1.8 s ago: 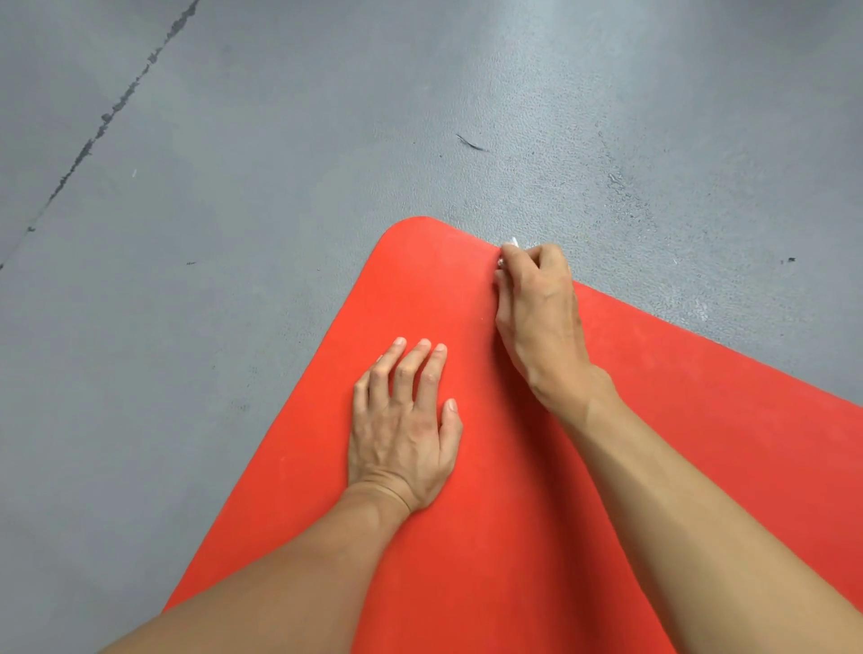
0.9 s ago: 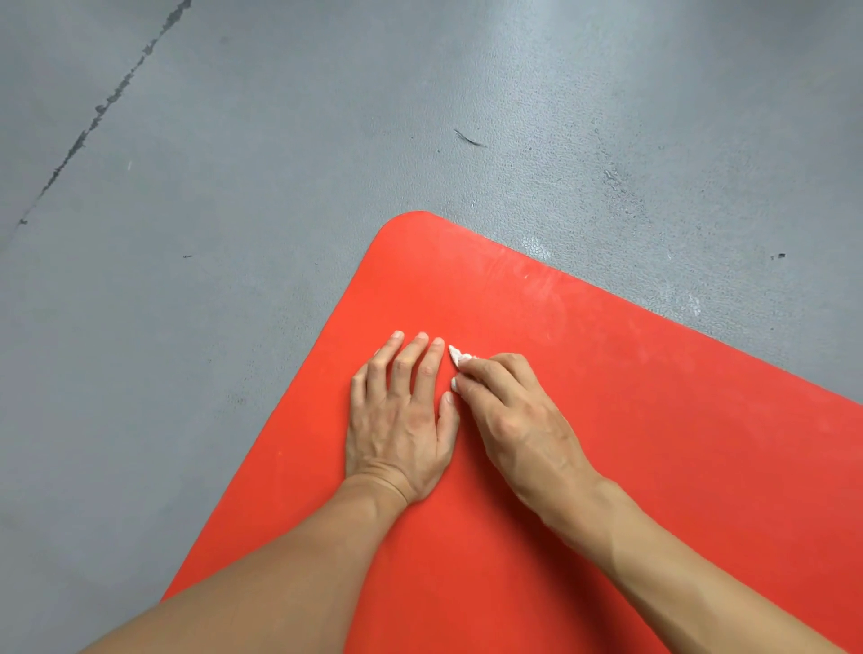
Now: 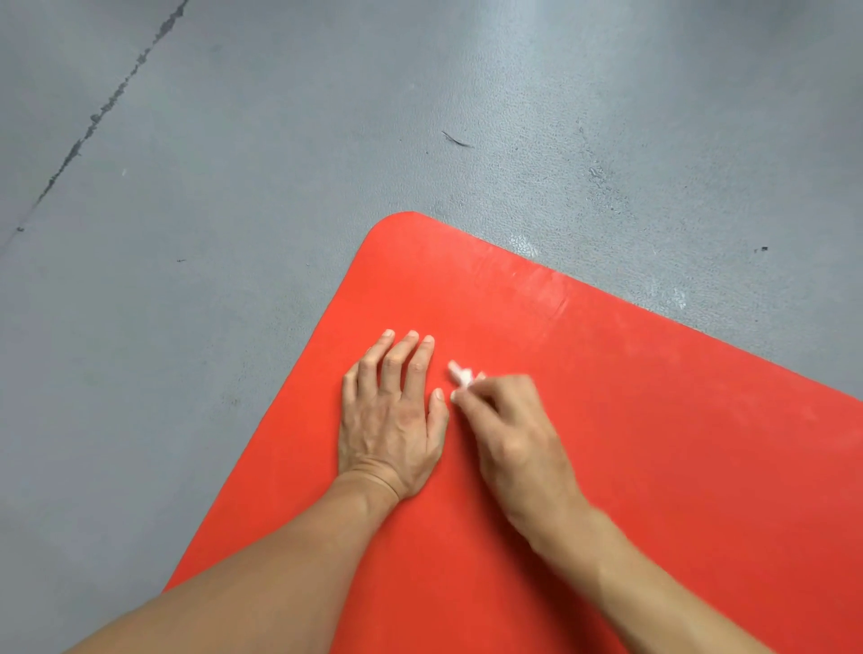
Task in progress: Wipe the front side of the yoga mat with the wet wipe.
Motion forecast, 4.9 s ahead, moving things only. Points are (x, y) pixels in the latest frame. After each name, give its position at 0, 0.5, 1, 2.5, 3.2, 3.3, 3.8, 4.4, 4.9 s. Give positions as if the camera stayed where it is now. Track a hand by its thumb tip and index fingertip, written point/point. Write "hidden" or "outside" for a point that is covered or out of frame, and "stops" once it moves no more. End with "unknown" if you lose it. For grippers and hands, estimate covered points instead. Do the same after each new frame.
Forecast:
crumpled white wet wipe: (462, 376) (463, 378) (488, 406) (529, 344) (595, 380) (597, 379) (624, 270) (592, 332) (563, 278)
left hand: (432, 389)/(419, 337) (432, 389)/(419, 337) (432, 387)/(421, 336) (432, 384)/(421, 339) (501, 400)/(495, 349) (538, 408)/(533, 354) (532, 409)/(532, 352) stops
right hand: (469, 397)/(465, 380) (471, 394)/(459, 376) (500, 418)/(483, 400) (528, 354)/(526, 349) (604, 402)/(595, 391) (600, 402)/(592, 391) (622, 289)/(612, 291) (618, 336)/(621, 322) (586, 276)/(583, 284)

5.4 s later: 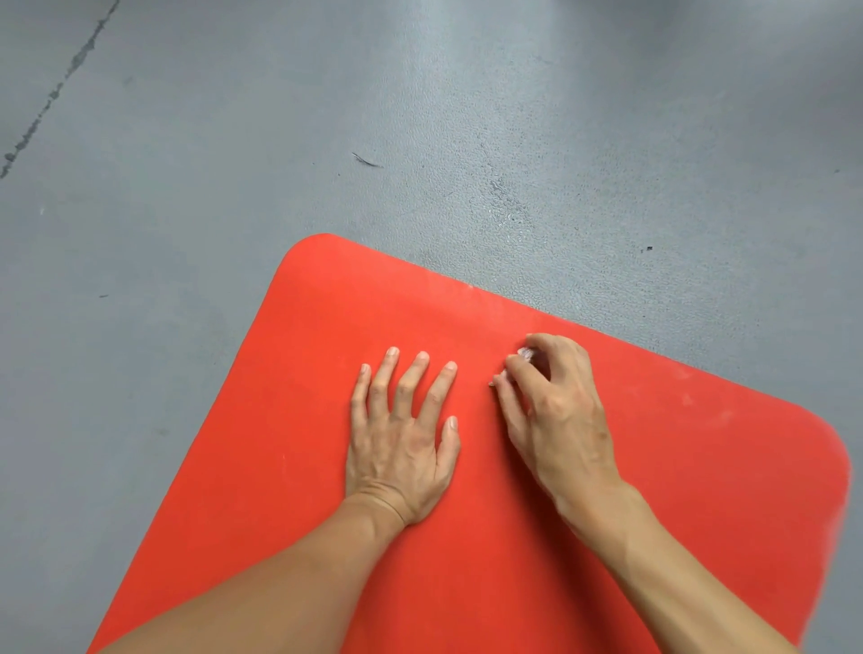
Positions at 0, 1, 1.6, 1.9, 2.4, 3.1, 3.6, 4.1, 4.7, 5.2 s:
crumpled white wet wipe: (522, 356) hidden (597, 358) (553, 391) (478, 448) (309, 497) (358, 468) (352, 519) (412, 526) (466, 532)
left hand: (446, 418)/(445, 361) (445, 416)/(442, 360) (447, 416)/(441, 360) (446, 416)/(440, 361) (448, 415)/(442, 362) (288, 545)/(251, 488) (288, 544)/(250, 487) (285, 533)/(250, 488) (368, 475)/(348, 421) (367, 476)/(350, 422)
right hand: (514, 370)/(519, 367) (546, 341)/(533, 337) (608, 388)/(598, 381) (520, 378)/(514, 373) (495, 467)/(477, 455) (323, 516)/(317, 496) (365, 489)/(359, 470) (370, 531)/(354, 515) (397, 352)/(380, 344) (491, 550)/(464, 531)

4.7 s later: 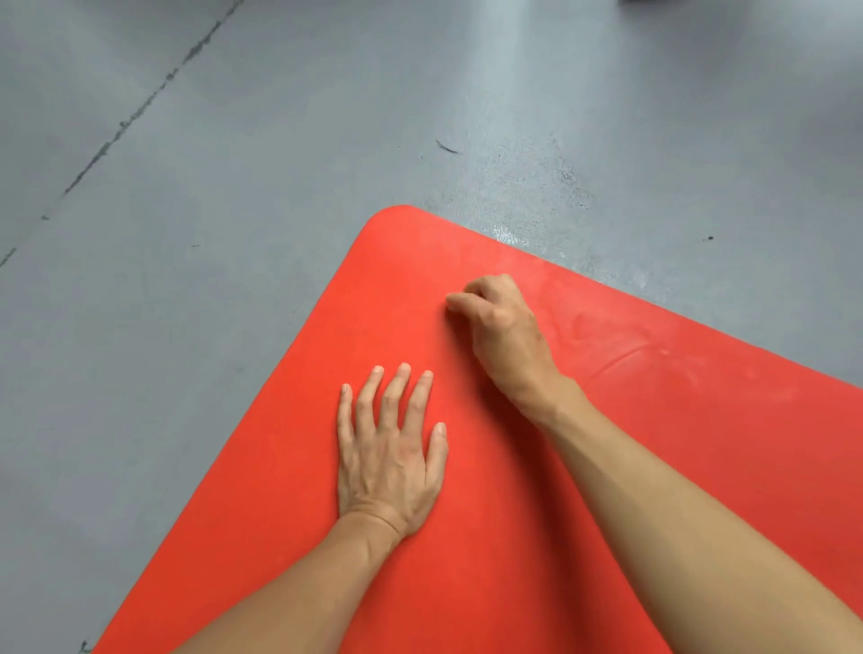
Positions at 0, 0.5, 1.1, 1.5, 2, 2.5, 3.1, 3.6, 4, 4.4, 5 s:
crumpled white wet wipe: (481, 468) (536, 476) (618, 437) (646, 377) hidden hidden hidden hidden (663, 466) (687, 450) (728, 332)
left hand: (433, 424)/(417, 373) (435, 423)/(419, 374) (584, 416)/(583, 359) (582, 419)/(582, 366) (583, 419)/(587, 367) (593, 426)/(594, 373) (590, 419)/(594, 369) (596, 426)/(595, 371) (593, 427)/(587, 374) (641, 425)/(644, 372) (634, 427)/(638, 374)
right hand: (471, 310)/(454, 303) (562, 494)/(532, 477) (638, 457)/(611, 443) (662, 394)/(646, 387) (666, 391)/(650, 383) (648, 469)/(632, 460) (628, 494)/(612, 483) (681, 468)/(660, 456) (688, 485)/(677, 469) (701, 460)/(695, 449) (733, 360)/(727, 343)

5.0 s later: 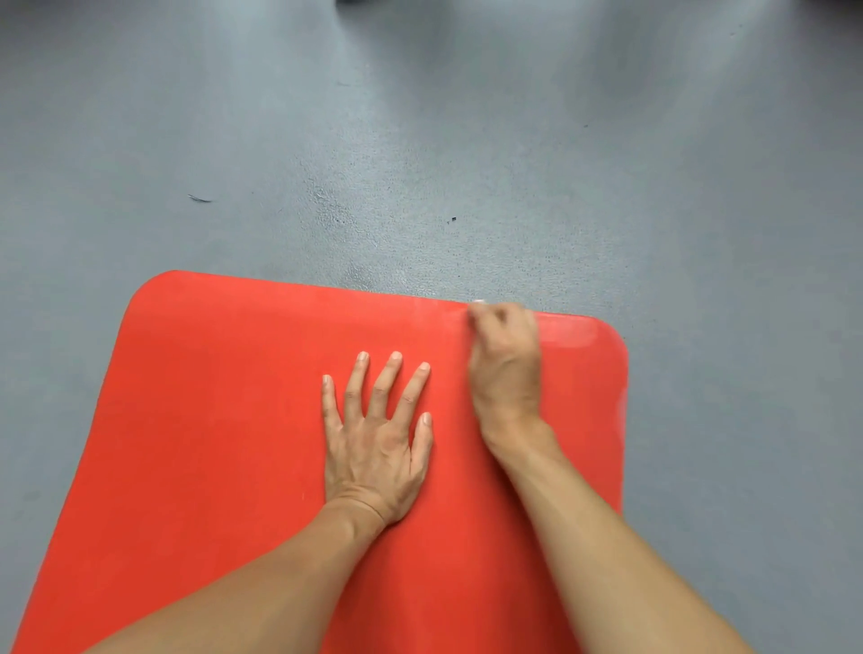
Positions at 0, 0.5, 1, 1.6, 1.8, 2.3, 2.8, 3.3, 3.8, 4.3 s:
crumpled white wet wipe: (477, 303) (460, 321) (462, 364) (560, 324) (421, 313) (538, 362) (579, 389) (590, 331) (554, 307) (596, 362)
left hand: (422, 416)/(419, 365) (420, 415)/(417, 364) (421, 415)/(418, 363) (422, 414)/(419, 364) (422, 415)/(417, 362) (434, 421)/(421, 365) (433, 418)/(426, 370) (499, 440)/(506, 393) stops
right hand: (487, 328)/(481, 313) (469, 344)/(461, 325) (483, 380)/(470, 361) (570, 335)/(560, 328) (434, 317)/(427, 316) (557, 382)/(540, 361) (600, 406)/(586, 390) (608, 337)/(593, 333) (568, 308)/(559, 308) (619, 367)/(601, 363)

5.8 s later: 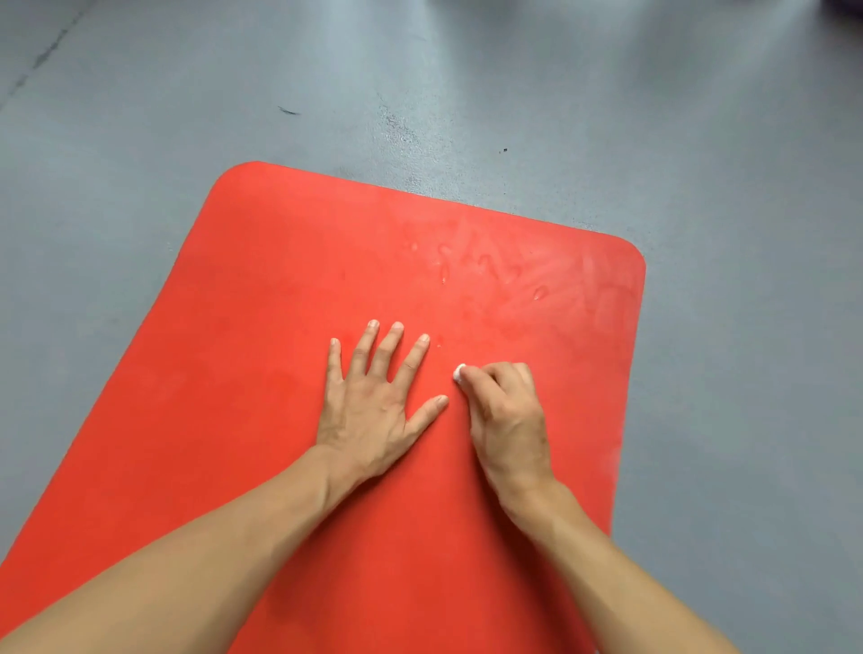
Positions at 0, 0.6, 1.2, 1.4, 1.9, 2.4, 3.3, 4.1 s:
crumpled white wet wipe: (460, 373) (483, 309) (507, 272) (431, 298) (409, 275) (376, 319) (284, 483) (245, 382)
left hand: (442, 397)/(419, 338) (416, 408)/(381, 336) (379, 381)/(377, 335) (374, 381)/(379, 334) (371, 381)/(378, 334) (369, 377)/(360, 332) (277, 520)/(244, 467) (267, 575)/(244, 442)
right hand: (471, 376)/(468, 373) (495, 315)/(488, 312) (512, 277)/(508, 278) (447, 302)/(442, 296) (419, 273)/(417, 276) (395, 315)/(381, 314) (300, 484)/(286, 484) (262, 399)/(251, 387)

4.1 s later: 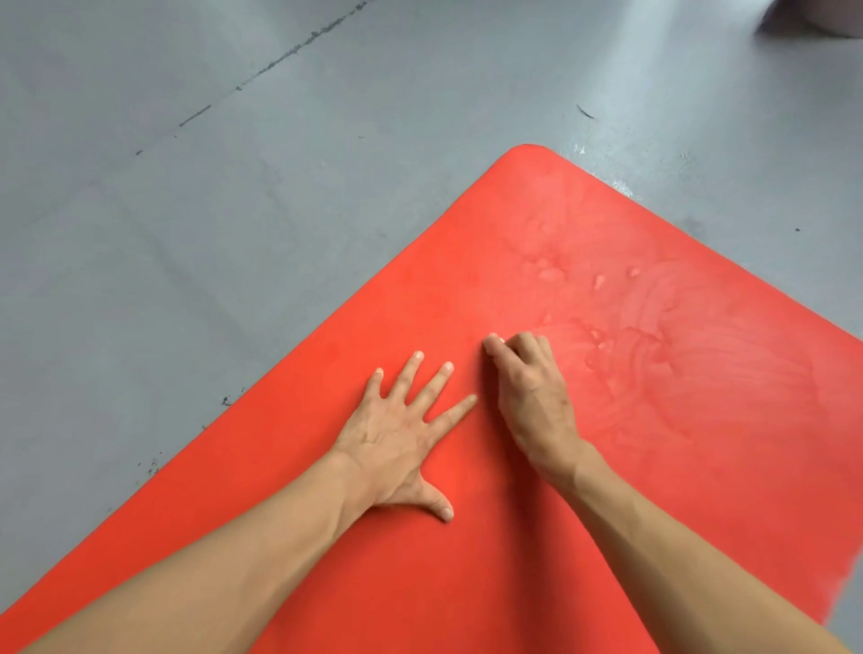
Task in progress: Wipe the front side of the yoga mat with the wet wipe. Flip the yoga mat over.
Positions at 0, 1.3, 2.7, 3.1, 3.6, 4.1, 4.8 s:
crumpled white wet wipe: (491, 338) (344, 514) outside outside hidden hidden hidden
left hand: (458, 512)/(474, 389) (274, 617)/(282, 529) outside outside unknown
right hand: (502, 360)/(493, 345) (388, 506)/(363, 524) outside outside unknown

